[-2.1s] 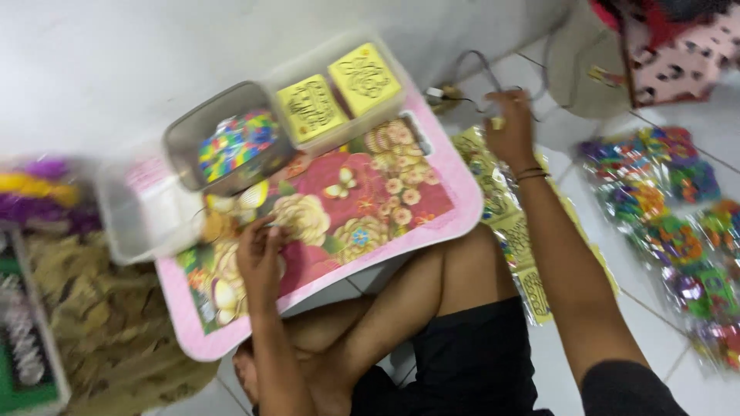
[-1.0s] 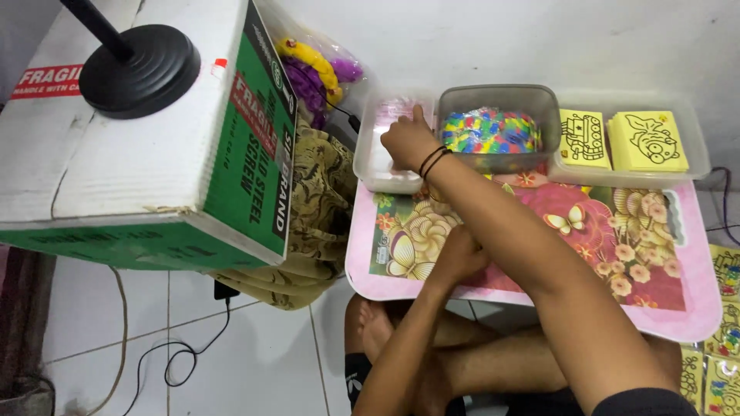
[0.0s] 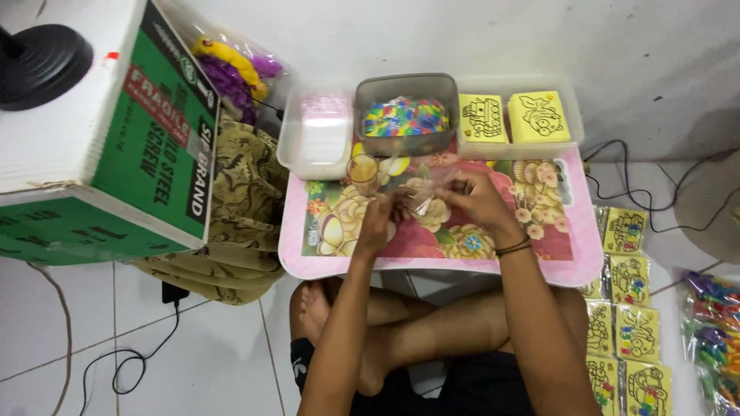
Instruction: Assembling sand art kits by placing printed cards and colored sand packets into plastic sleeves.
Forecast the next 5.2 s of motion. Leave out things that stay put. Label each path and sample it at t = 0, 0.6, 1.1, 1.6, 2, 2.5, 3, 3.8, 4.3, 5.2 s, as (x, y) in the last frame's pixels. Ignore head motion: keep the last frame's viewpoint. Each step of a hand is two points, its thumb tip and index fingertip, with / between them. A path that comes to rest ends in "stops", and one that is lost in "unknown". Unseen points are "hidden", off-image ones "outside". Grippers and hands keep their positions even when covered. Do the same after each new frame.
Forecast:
clear plastic sleeve: (421, 194) (432, 220) (437, 217) (433, 214) (437, 213) (437, 213) (438, 212) (429, 208) stops
left hand: (384, 194)/(415, 194) (429, 225)/(420, 228) (423, 212)/(424, 217) (424, 221)/(418, 219) (424, 216)/(424, 216) (425, 217)/(420, 220) (424, 214)/(424, 213) (423, 213)/(419, 212) stops
right hand: (438, 195)/(440, 191) (449, 219)/(442, 212) (454, 209)/(455, 203) (451, 207)/(448, 207) (452, 206)/(453, 202) (460, 192)/(456, 200) (469, 188)/(463, 191) (541, 136)/(538, 138) (528, 143)/(539, 121) (540, 126)/(538, 119)

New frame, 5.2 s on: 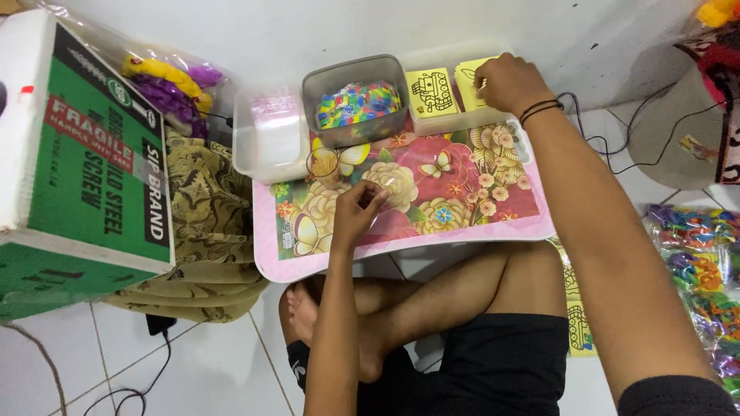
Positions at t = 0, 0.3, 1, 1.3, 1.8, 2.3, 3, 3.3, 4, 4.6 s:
clear plastic sleeve: (393, 190) (390, 189) (390, 193) (391, 194) (389, 198) (389, 202) (391, 204) (393, 204) (388, 193) (384, 189)
yellow card with fish drawing: (472, 83) (474, 50) (456, 136) (447, 138) (435, 151) (435, 153) (432, 164) (427, 173) (439, 156) (438, 153)
left hand: (389, 194)/(383, 196) (387, 196)/(383, 198) (386, 196)/(385, 200) (388, 198)/(385, 200) (388, 195)/(386, 199) (387, 196)/(388, 201) (390, 202)/(392, 202) (390, 204)/(394, 199) (379, 198)/(382, 178) (373, 193)/(373, 179)
right hand: (486, 95)/(484, 89) (508, 45)/(506, 30) (473, 133)/(486, 112) (465, 134)/(472, 128) (446, 141)/(454, 131) (449, 140)/(453, 126) (440, 149)/(445, 136) (436, 159)/(439, 149) (451, 151)/(456, 138) (455, 152)/(452, 140)

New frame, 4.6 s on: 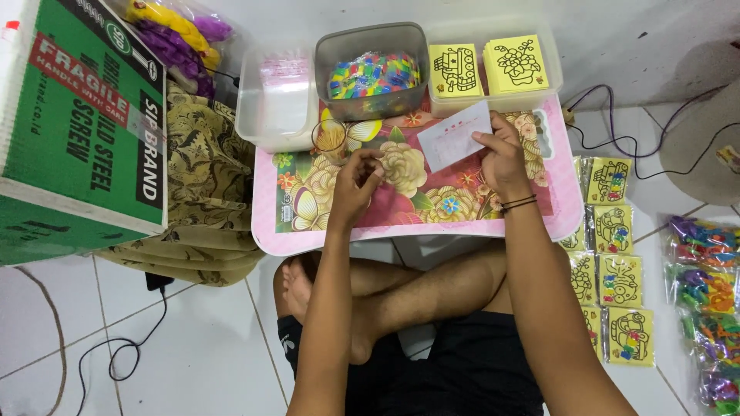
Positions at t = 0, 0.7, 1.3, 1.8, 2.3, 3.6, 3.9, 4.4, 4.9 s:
clear plastic sleeve: (393, 169) (395, 166) (415, 161) (422, 152) (419, 153) (400, 155) (392, 145) stops
yellow card with fish drawing: (454, 135) (448, 152) (433, 153) (415, 153) (412, 156) (391, 158) (385, 148) stops
left hand: (380, 171)/(382, 157) (363, 159)/(376, 151) (391, 173)/(388, 166) (389, 173)/(388, 173) (389, 174)/(385, 169) (380, 165)/(377, 158) (375, 162)/(370, 151) (378, 163)/(371, 155) (375, 158)/(369, 159)
right hand: (473, 136)/(472, 122) (460, 151)/(456, 145) (451, 147)/(456, 134) (450, 148)/(451, 136) (449, 147)/(448, 139) (479, 123)/(469, 125) (483, 97)/(476, 97) (392, 60)/(392, 60) (382, 76)/(387, 73)

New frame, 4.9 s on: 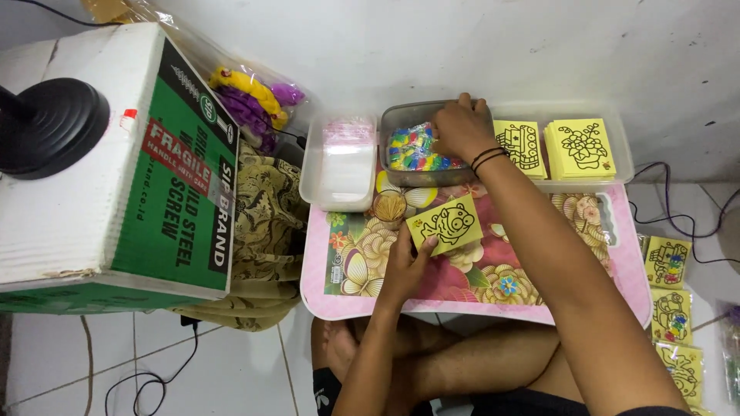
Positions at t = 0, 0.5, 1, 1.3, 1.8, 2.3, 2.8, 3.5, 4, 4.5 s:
clear plastic sleeve: (451, 224) (453, 227) (453, 234) (457, 244) (460, 254) (462, 250) (454, 256) (452, 265) stops
yellow card with fish drawing: (445, 226) (446, 229) (442, 236) (446, 247) (451, 256) (450, 252) (444, 257) (442, 266) (445, 261) (449, 266)
strip of colored sand packets: hidden (469, 144) (528, 206) (522, 230) (508, 241) (470, 247) (454, 251) (452, 259) (440, 249) (443, 251)
left hand: (436, 238)/(428, 235) (437, 240)/(428, 232) (433, 248)/(425, 226) (438, 257)/(430, 239) (440, 263)/(435, 246) (439, 266)/(435, 245) (449, 264)/(432, 250) (448, 271)/(435, 255) (431, 252)/(431, 252) (437, 257)/(435, 256)
right hand: (439, 144)/(444, 142) (468, 146)/(473, 143) (544, 208)/(542, 193) (537, 231)/(534, 216) (521, 245)/(521, 231) (490, 245)/(502, 238) (469, 252)/(480, 245) (471, 270)/(469, 242) (462, 250)/(470, 244) (463, 262)/(463, 245)

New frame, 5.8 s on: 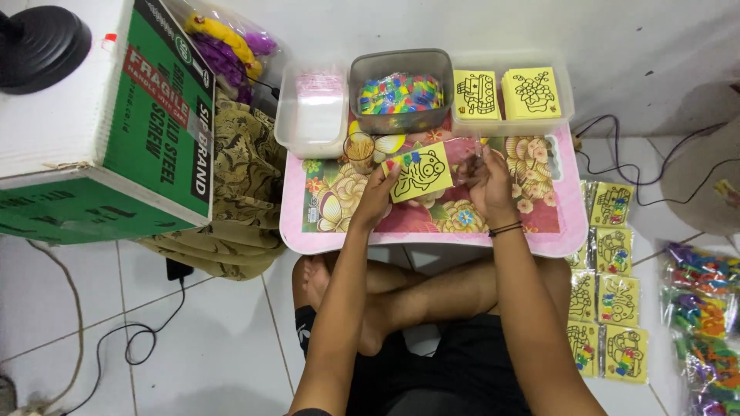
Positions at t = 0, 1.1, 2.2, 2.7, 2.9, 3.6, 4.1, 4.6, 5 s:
clear plastic sleeve: (428, 169) (420, 184) (422, 175) (420, 176) (421, 176) (418, 180) (422, 180) (420, 180) (420, 173)
wooden toothpick: hidden hidden hidden hidden hidden (469, 171) (447, 175) hidden hidden
left hand: (393, 166)/(405, 163) (402, 176)/(409, 185) (396, 170)/(405, 172) (390, 170)/(401, 166) (390, 171)/(402, 168) (385, 171)/(395, 173) (392, 169)/(402, 171) (389, 171)/(399, 174) (387, 168)/(397, 165)
right hand: (489, 145)/(474, 154) (389, 148)/(381, 150) (515, 150)/(517, 143) (512, 160)/(518, 159) (499, 165)/(502, 165) (483, 172)/(484, 166) (442, 180)/(446, 170) (426, 188)/(427, 176) (476, 157)/(442, 162)

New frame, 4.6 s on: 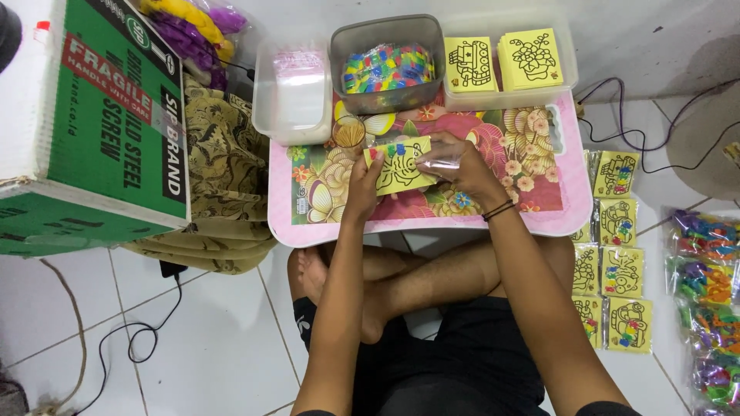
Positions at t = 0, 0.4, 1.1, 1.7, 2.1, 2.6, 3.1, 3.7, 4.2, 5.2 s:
clear plastic sleeve: (410, 163) (410, 156) (410, 148) (424, 159) stops
yellow card with fish drawing: (400, 166) (398, 159) (400, 152) (424, 169) stops
strip of colored sand packets: (390, 151) (382, 146) (383, 144) (414, 177) stops
left hand: (377, 155)/(388, 157) (374, 152)/(385, 148) (375, 153)/(387, 149) (402, 163)/(402, 147) (399, 164)/(391, 132) (402, 167)/(401, 138) (402, 166)/(406, 136) (402, 167)/(400, 128) (401, 168)/(385, 122) (400, 166)/(379, 121)
right hand: (417, 172)/(417, 159) (468, 136)/(432, 143) (440, 153)/(475, 101) (449, 140)/(478, 105) (451, 140)/(472, 108) (450, 146)/(444, 122) (446, 152)/(444, 124) (439, 155)/(440, 125) (439, 157)/(439, 126) (440, 148)/(444, 125)

